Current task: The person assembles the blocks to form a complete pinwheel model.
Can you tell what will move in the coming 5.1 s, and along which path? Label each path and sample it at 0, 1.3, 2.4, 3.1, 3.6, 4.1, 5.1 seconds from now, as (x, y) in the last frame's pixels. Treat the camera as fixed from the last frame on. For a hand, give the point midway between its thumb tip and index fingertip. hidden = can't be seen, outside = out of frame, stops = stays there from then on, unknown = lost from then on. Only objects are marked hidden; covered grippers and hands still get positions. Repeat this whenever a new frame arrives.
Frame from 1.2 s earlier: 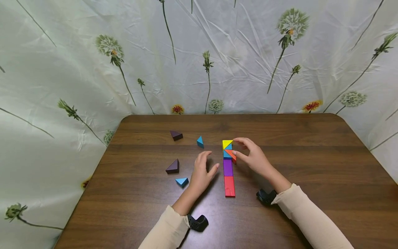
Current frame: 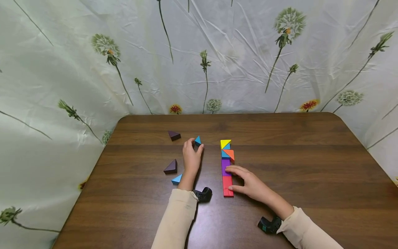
small blue triangular block: (198, 140) (211, 145) (218, 145) stops
left hand: (197, 142) (209, 145) (216, 145) (217, 145) (212, 139) (188, 121) (172, 135)

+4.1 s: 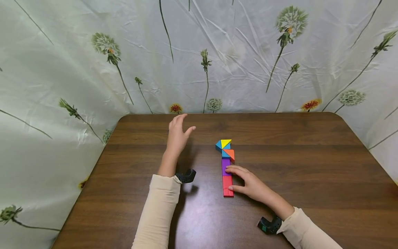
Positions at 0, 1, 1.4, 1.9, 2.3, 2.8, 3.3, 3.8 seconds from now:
dark purple triangular block: (175, 135) (175, 136) (177, 133) (198, 135) (208, 144) (210, 148) stops
left hand: (189, 121) (172, 135) (175, 133) (194, 135) (205, 145) (207, 148) stops

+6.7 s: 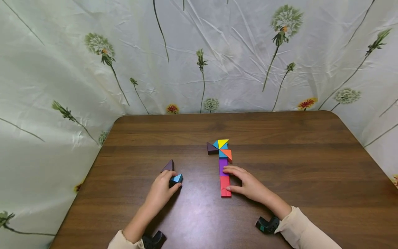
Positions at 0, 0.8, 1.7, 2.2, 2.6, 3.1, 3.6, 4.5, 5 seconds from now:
small blue triangular block: (177, 179) (200, 162) (206, 160) (209, 157) (211, 156) (212, 154) stops
left hand: (177, 181) (200, 165) (202, 161) (205, 159) (208, 158) (209, 155) (210, 153) (188, 158) (167, 165)

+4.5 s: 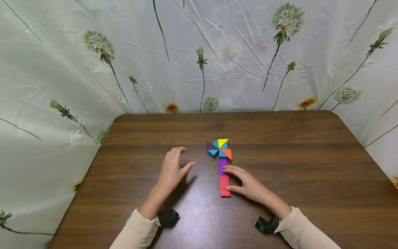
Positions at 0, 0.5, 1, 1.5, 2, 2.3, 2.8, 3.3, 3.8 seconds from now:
dark purple triangular block: (168, 167) (168, 167) (168, 166) (180, 162) (202, 161) (208, 164) (209, 165) (212, 165) hidden
left hand: (188, 158) (167, 165) (169, 168) (181, 164) (203, 163) (209, 166) stops

